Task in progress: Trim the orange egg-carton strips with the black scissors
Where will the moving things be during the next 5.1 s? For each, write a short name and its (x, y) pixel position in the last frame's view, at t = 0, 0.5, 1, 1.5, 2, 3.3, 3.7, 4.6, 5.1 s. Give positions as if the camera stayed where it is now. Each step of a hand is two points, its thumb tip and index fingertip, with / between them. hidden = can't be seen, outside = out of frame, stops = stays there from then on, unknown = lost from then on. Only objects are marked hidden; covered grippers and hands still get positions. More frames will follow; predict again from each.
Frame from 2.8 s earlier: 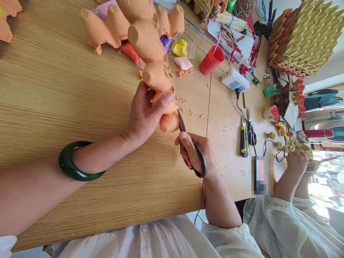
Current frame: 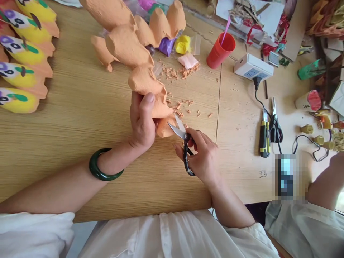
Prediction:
orange egg-carton strip: (143, 77) (142, 80) (147, 81) (165, 92) (131, 106) (149, 118) (114, 99) (117, 104) (121, 107)
black scissors: (186, 140) (182, 140) (190, 137) (199, 136) (193, 139) (181, 144) (177, 147) (175, 149) (180, 146)
left hand: (151, 92)/(159, 87) (150, 90)/(154, 90) (154, 86)/(158, 92) (169, 109)/(166, 112) (140, 117)/(143, 119) (149, 121)/(153, 122) (135, 121)/(131, 110) (153, 132)/(145, 127) (158, 136)/(151, 126)
right hand: (175, 143)/(183, 133) (176, 138)/(180, 132) (179, 136)/(183, 132) (183, 136)/(189, 128) (179, 142)/(180, 134) (179, 152)/(170, 147) (168, 157)/(172, 139) (173, 155)/(169, 140) (172, 152)/(176, 137)

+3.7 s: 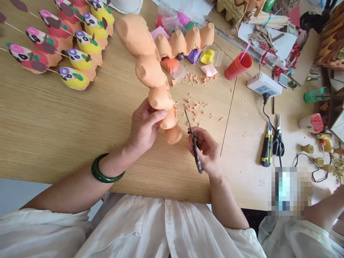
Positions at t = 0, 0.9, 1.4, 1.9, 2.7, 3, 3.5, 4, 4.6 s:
orange egg-carton strip: (157, 90) (158, 94) (160, 97) (167, 102) (171, 101) (176, 102) (179, 109) (178, 114) (177, 120)
black scissors: (193, 140) (190, 141) (194, 140) (195, 145) (196, 143) (196, 145) (194, 146) (193, 148) (199, 152)
left hand: (168, 110)/(165, 101) (179, 122)/(172, 117) (182, 126)/(177, 117) (185, 130)/(178, 124) (185, 126)/(180, 117) (181, 125)/(182, 115) (181, 122)/(176, 120) unknown
right hand: (185, 146)/(189, 132) (187, 146)/(186, 133) (187, 144)/(191, 132) (192, 142)/(194, 137) (188, 144)/(191, 131) (187, 146)/(190, 137) (186, 147)/(189, 140) (187, 148)/(188, 146) (196, 154)/(189, 159)

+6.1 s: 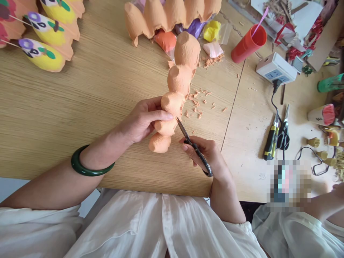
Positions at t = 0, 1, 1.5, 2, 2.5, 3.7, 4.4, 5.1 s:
orange egg-carton strip: (174, 99) (174, 101) (170, 103) (166, 93) (173, 98) (172, 106) (173, 110) (170, 103)
black scissors: (192, 145) (193, 146) (196, 147) (196, 142) (195, 145) (202, 136) (199, 137) (197, 141)
left hand: (174, 117)/(171, 115) (171, 116)/(169, 114) (166, 114)/(173, 113) (168, 109)/(174, 102) (177, 116)/(182, 107) (182, 109)/(186, 116) (185, 116)/(186, 117) (187, 127)/(183, 102)
right hand: (180, 147)/(181, 149) (181, 146)/(186, 156) (199, 138)/(188, 157) (212, 138)/(182, 147) (199, 142)/(181, 149) (191, 138)/(188, 130) (190, 141)/(183, 132) (179, 153)/(186, 130)

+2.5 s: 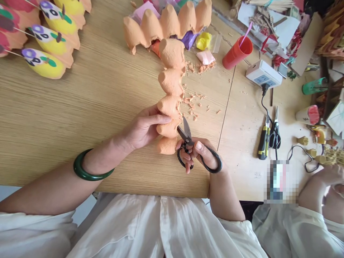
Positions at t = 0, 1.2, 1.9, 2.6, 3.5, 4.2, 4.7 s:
orange egg-carton strip: (170, 102) (169, 109) (170, 113) (167, 106) (172, 113) (167, 107) (166, 106)
black scissors: (191, 145) (198, 137) (195, 138) (194, 141) (194, 142) (200, 136) (195, 141)
left hand: (174, 118)/(178, 110) (178, 112)/(183, 119) (181, 118)/(182, 120) (184, 128)/(179, 106) (185, 131)/(185, 109) (183, 128)/(180, 105) (184, 132)/(186, 106)
right hand: (195, 142)/(178, 150) (188, 139)/(185, 132) (187, 142)/(180, 134) (177, 154)/(183, 132) (177, 151)/(186, 134) (182, 142)/(193, 129) (181, 146)/(191, 131)

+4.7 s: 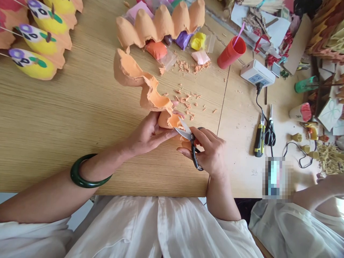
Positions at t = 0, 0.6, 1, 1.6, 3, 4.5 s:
orange egg-carton strip: (161, 106) (165, 108) (164, 106) (165, 111) hidden (167, 111)
black scissors: (192, 140) (196, 135) (205, 133) (195, 148) (192, 147) (189, 147)
left hand: (180, 131)/(181, 106) (181, 129)/(178, 108) (174, 119)/(174, 114) (172, 109)/(168, 116) unknown
right hand: (178, 145)/(188, 131) (181, 142)/(189, 130) (196, 139)/(194, 129) (195, 158)/(187, 151) (182, 157)/(181, 148) (189, 141)/(182, 157)

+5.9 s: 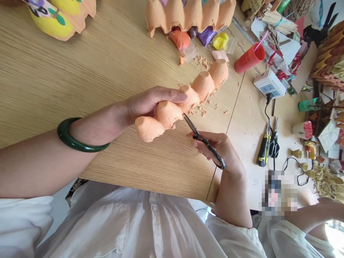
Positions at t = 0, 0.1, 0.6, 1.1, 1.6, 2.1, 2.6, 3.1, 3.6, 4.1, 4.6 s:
orange egg-carton strip: (187, 99) (186, 99) (185, 107) (188, 98) (186, 85) (185, 89) (186, 90) (187, 91) (193, 95) (187, 84) (186, 90)
black scissors: (201, 139) (201, 139) (198, 141) (200, 139) (204, 132) (200, 135) (201, 135) (200, 138) (199, 138) (205, 132) (202, 138)
left hand: (187, 96)/(187, 108) (187, 96)/(187, 108) (189, 113)/(186, 112) (192, 100)/(183, 103) (189, 82)/(182, 96) (187, 95)/(186, 97) unknown
right hand: (189, 143)/(186, 141) (190, 143)/(186, 140) (191, 142)/(193, 139) (196, 138)/(189, 148) (217, 123)/(190, 137) (203, 128)/(186, 142) (191, 135)/(183, 137) (187, 137)/(182, 136) (190, 132)/(188, 146) (207, 125)/(189, 133) (189, 140)/(192, 134)

